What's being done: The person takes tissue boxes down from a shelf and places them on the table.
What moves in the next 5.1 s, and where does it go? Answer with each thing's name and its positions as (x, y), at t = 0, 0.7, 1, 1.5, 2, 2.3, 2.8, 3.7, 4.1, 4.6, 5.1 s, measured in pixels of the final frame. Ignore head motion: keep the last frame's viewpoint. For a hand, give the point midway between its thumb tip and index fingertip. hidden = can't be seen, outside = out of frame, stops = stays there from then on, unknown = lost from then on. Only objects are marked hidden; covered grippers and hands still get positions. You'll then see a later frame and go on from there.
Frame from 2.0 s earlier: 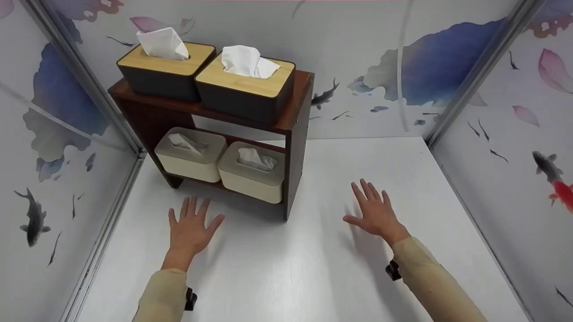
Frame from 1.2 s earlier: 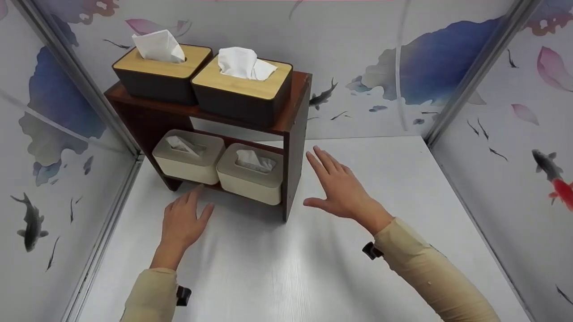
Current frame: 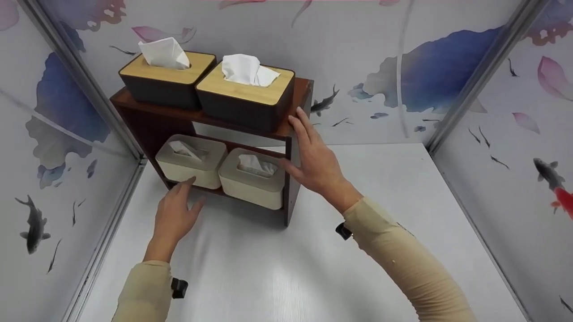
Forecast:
brown wooden shelf: (225, 145) (230, 141) (240, 138) (254, 135) stops
left hand: (204, 188) (168, 145) (161, 126) (179, 124) (186, 127) stops
right hand: (290, 140) (310, 131) (324, 125) (339, 116) (344, 114) (345, 113) (344, 115) (318, 79) (305, 75) (296, 73) (289, 76)

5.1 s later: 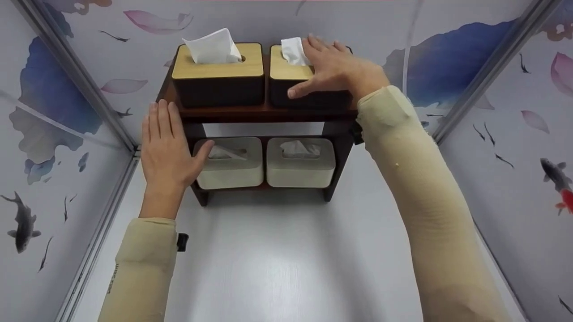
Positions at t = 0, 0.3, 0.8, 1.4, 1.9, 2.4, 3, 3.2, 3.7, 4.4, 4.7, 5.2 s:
black tissue box with wooden lid: (312, 74) (312, 73) (313, 73) (320, 85) (324, 102) (321, 124) (323, 157) (326, 169) (341, 192) (373, 205) (385, 207) (400, 209)
right hand: (300, 69) (299, 72) (299, 72) (306, 85) (310, 104) (309, 129) (315, 166) (318, 176) (333, 198) (363, 206) (376, 206) (391, 207)

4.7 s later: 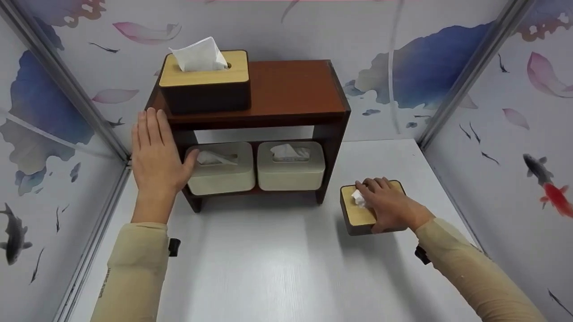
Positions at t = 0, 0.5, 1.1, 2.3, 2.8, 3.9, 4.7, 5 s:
black tissue box with wooden lid: (374, 207) (390, 208) (404, 210) (412, 205) stops
right hand: (366, 206) (382, 207) (398, 207) (401, 194) (402, 192) (377, 196) (330, 216) (312, 216)

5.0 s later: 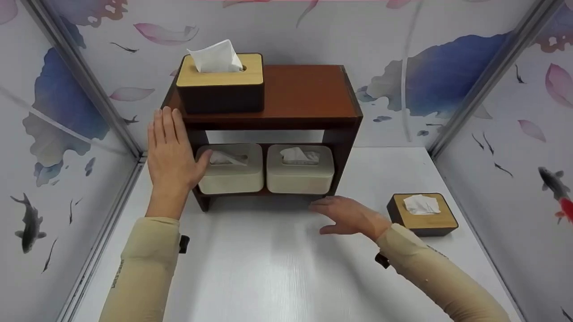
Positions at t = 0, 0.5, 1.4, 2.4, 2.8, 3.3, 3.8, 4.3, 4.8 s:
right hand: (319, 220) (293, 205) (268, 142) (243, 83) (240, 78) (228, 86) (229, 91) stops

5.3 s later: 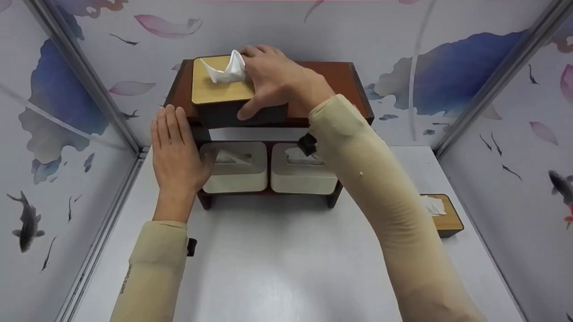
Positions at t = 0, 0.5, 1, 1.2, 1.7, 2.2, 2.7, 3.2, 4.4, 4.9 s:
black tissue box with wooden lid: (241, 89) (256, 101) (261, 124) (265, 132) (272, 149) (280, 176) (286, 196) (294, 210) (322, 228) (340, 231)
right hand: (240, 94) (255, 104) (262, 125) (267, 133) (274, 153) (284, 177) (290, 196) (295, 212) (322, 229) (339, 232)

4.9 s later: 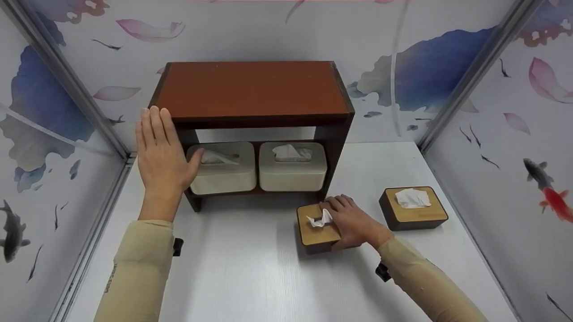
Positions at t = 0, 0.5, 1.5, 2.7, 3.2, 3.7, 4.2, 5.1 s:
black tissue box with wooden lid: (329, 225) (348, 223) (359, 210) stops
right hand: (329, 227) (348, 223) (358, 210) (362, 208) (358, 202) (350, 200) (337, 213) (295, 218)

